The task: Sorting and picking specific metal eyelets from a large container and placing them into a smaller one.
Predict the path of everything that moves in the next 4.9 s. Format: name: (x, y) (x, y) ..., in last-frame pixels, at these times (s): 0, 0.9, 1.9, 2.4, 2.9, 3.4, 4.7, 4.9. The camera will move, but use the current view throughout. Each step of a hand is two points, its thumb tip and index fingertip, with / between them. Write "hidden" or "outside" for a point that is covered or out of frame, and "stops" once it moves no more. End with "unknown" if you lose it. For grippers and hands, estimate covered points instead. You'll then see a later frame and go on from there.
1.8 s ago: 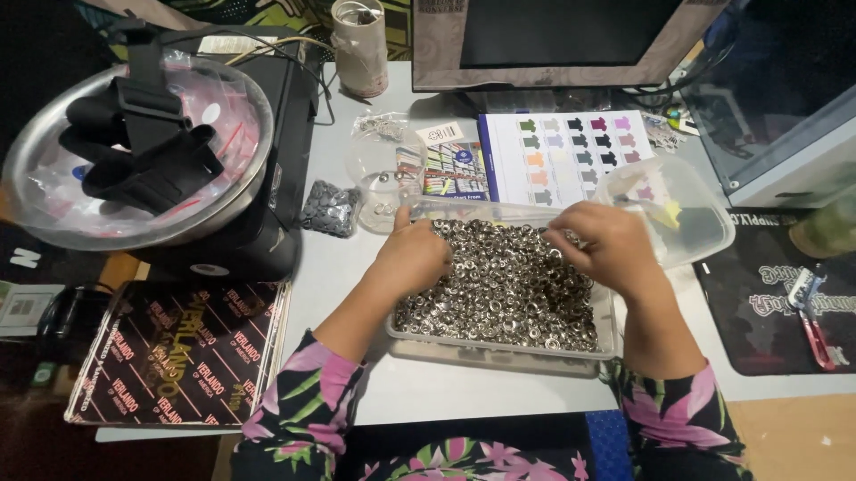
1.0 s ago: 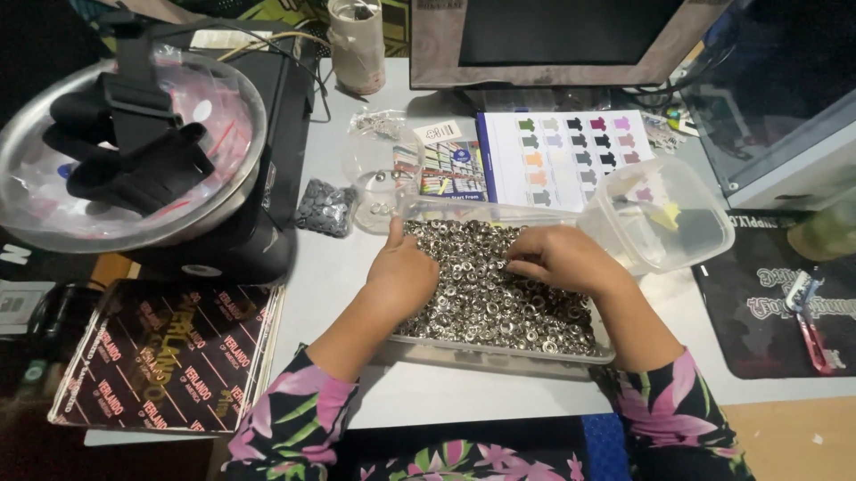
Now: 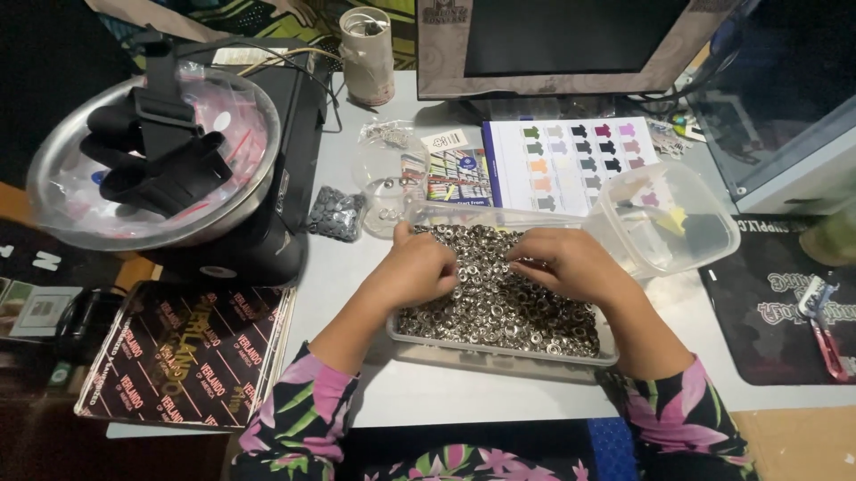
small silver metal eyelet: (510, 263) (625, 207) hidden hidden hidden hidden hidden hidden
small silver metal eyelet: hidden hidden hidden hidden hidden (505, 256) (607, 199) hidden
left hand: (456, 282)/(453, 283) (405, 285)/(410, 295) (420, 263)/(424, 268) (430, 271)/(430, 279) (431, 273)/(428, 279) (500, 261)/(496, 258) (437, 268)/(442, 270) (440, 265)/(439, 272)
right hand: (511, 264)/(505, 261) (631, 206)/(623, 208) (535, 253)/(523, 253) (534, 255)/(526, 256) (533, 256)/(527, 258) (510, 258)/(501, 253) (604, 204)/(610, 200) (573, 212)/(581, 211)

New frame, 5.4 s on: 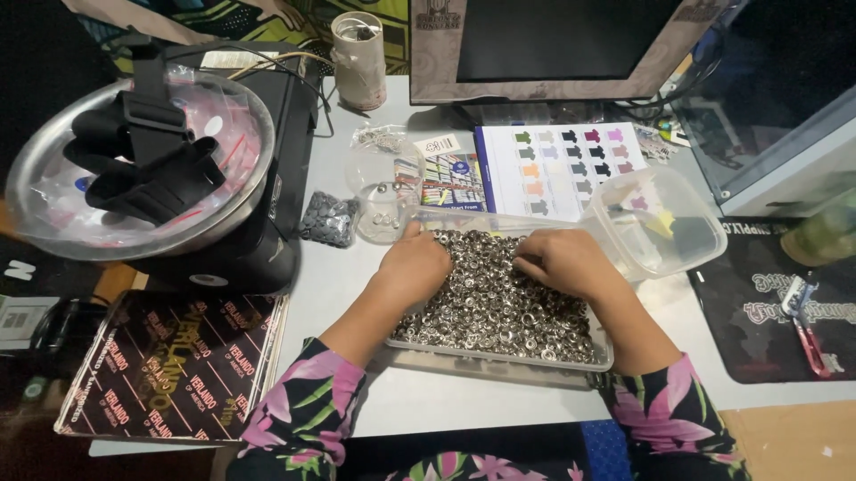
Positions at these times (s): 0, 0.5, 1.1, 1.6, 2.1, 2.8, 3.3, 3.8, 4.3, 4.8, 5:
small silver metal eyelet: hidden hidden hidden hidden (508, 246) (631, 205) hidden hidden hidden hidden hidden
left hand: (429, 266)/(427, 272) (435, 270)/(436, 274) (435, 270)/(436, 276) (435, 275)/(440, 279) (504, 245)/(506, 249) (433, 270)/(452, 247) (434, 265)/(444, 267) (457, 259)/(472, 250) (424, 258)/(428, 269) (436, 264)/(433, 273) (439, 262)/(440, 268)
right hand: (515, 264)/(517, 259) (514, 265)/(517, 260) (515, 266)/(515, 263) (514, 264)/(515, 262) (513, 253)/(509, 244) (636, 215)/(641, 216) (534, 244)/(530, 247) (518, 270)/(511, 264) (522, 263)/(519, 255) (517, 274)/(517, 266) (518, 274)/(518, 266)

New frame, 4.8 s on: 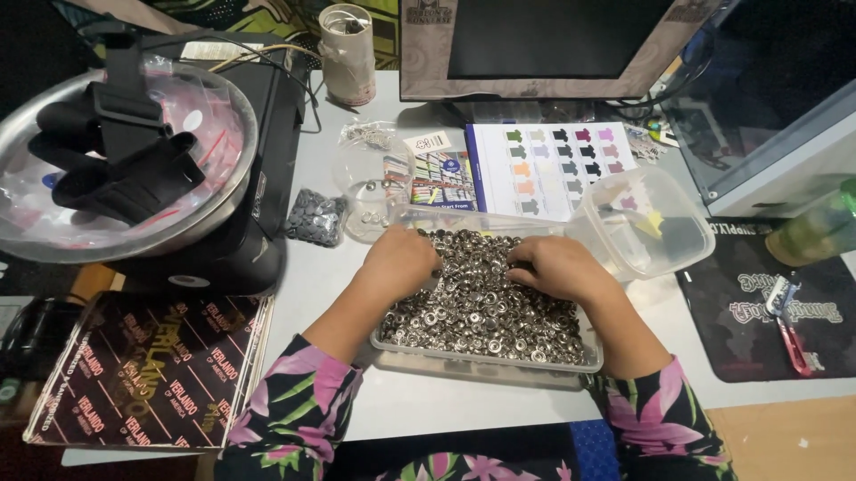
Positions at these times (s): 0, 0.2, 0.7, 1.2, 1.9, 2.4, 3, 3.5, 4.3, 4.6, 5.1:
small silver metal eyelet: hidden hidden hidden (486, 268) (488, 272) (531, 255) hidden hidden hidden hidden hidden
left hand: (426, 264)/(423, 274) (430, 262)/(431, 269) (426, 266)/(424, 272) (477, 271)/(483, 270) (479, 286)/(503, 249) (473, 272)/(498, 212) (466, 329)/(496, 318) (429, 273)/(442, 277) (445, 290)/(447, 286) (442, 294)/(452, 304) (435, 289)/(439, 293)
right hand: (508, 275)/(508, 267) (509, 275)/(509, 266) (507, 273)/(508, 266) (492, 284)/(487, 276) (489, 287)/(494, 285) (527, 259)/(532, 256) (542, 245)/(538, 246) (519, 304)/(508, 280) (510, 289)/(501, 281) (497, 300)/(477, 306) (470, 299)/(461, 301)

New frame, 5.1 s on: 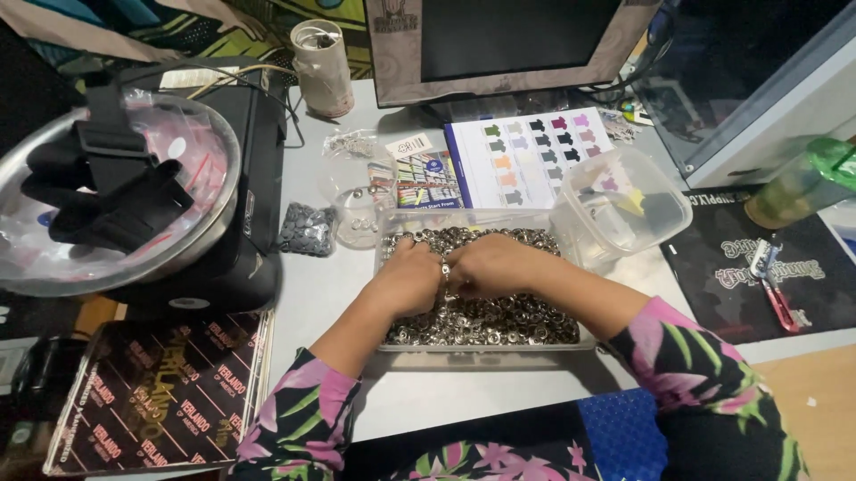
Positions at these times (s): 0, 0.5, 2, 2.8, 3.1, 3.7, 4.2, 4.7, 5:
small silver metal eyelet: hidden hidden (447, 268) (568, 189) (595, 186) hidden hidden hidden hidden
left hand: (428, 286)/(431, 290) (427, 296)/(431, 298) (423, 274)/(433, 277) (427, 285)/(432, 287) (428, 285)/(441, 283) (447, 266)/(453, 266) (450, 281)/(457, 283) (453, 319)/(473, 322) (429, 296)/(455, 280)
right hand: (461, 292)/(453, 295) (468, 281)/(464, 284) (464, 294)/(468, 290) (571, 198)/(564, 186) (597, 195)/(596, 187) (496, 245)/(491, 236) (497, 289)/(486, 274) (505, 326)/(495, 335) (504, 271)/(476, 272)

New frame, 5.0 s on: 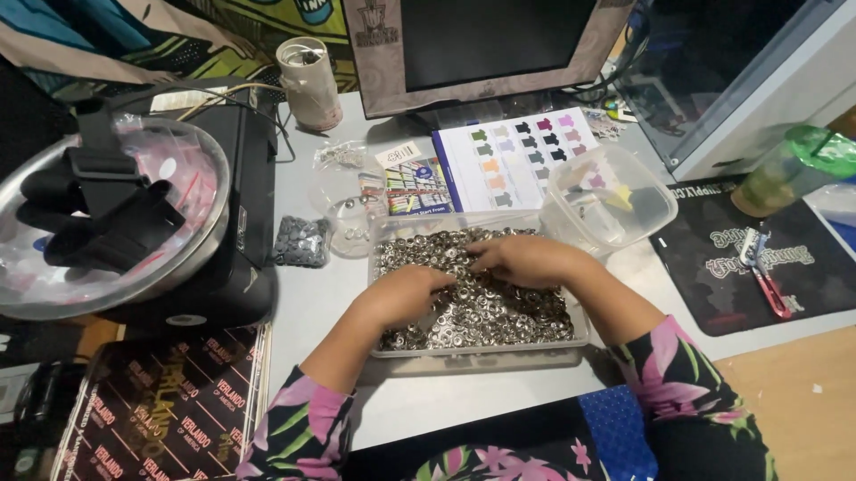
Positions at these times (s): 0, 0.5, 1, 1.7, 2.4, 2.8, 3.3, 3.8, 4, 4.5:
left hand: (426, 301)/(451, 283) (441, 328)/(460, 335) (417, 310)/(428, 307) (429, 319)/(436, 320) (415, 300)/(428, 294) (414, 279)/(434, 274) (423, 308)/(425, 314) (427, 311)/(426, 308) (420, 293)/(423, 292) (428, 302)/(429, 306)
right hand: (499, 273)/(472, 275) (500, 316)/(492, 317) (511, 289)/(502, 294) (512, 308)/(503, 307) (498, 280)/(503, 274) (503, 278)/(490, 262) stops

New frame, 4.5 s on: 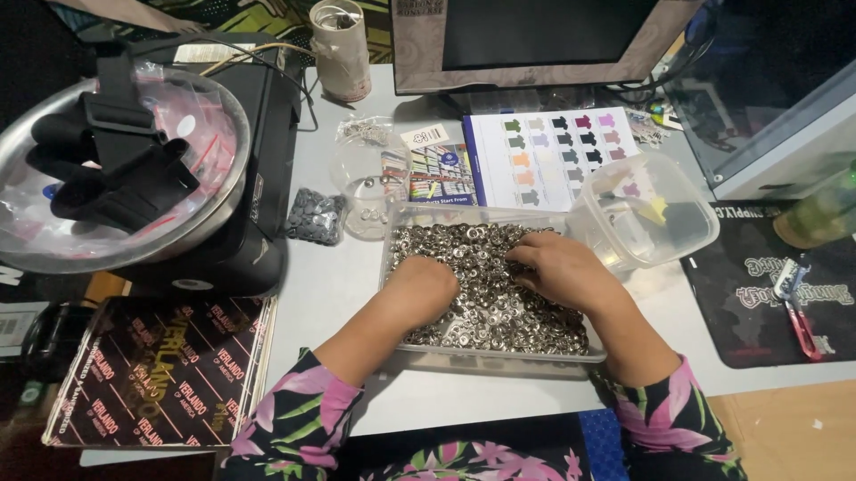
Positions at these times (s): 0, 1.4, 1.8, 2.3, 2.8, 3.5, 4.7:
small silver metal eyelet: hidden (477, 270) (477, 263) (525, 245) (631, 200) hidden hidden
left hand: (438, 293)/(438, 297) (474, 275)/(484, 279) (476, 274)/(485, 259) (481, 279)/(501, 242) (429, 307)/(448, 320) (452, 305)/(463, 306) (479, 289)/(480, 291)
right hand: (518, 284)/(510, 261) (484, 277)/(479, 275) (488, 267)/(472, 258) (522, 254)/(519, 247) (638, 205)/(630, 200) (536, 236)/(532, 230) (508, 272)/(502, 269)

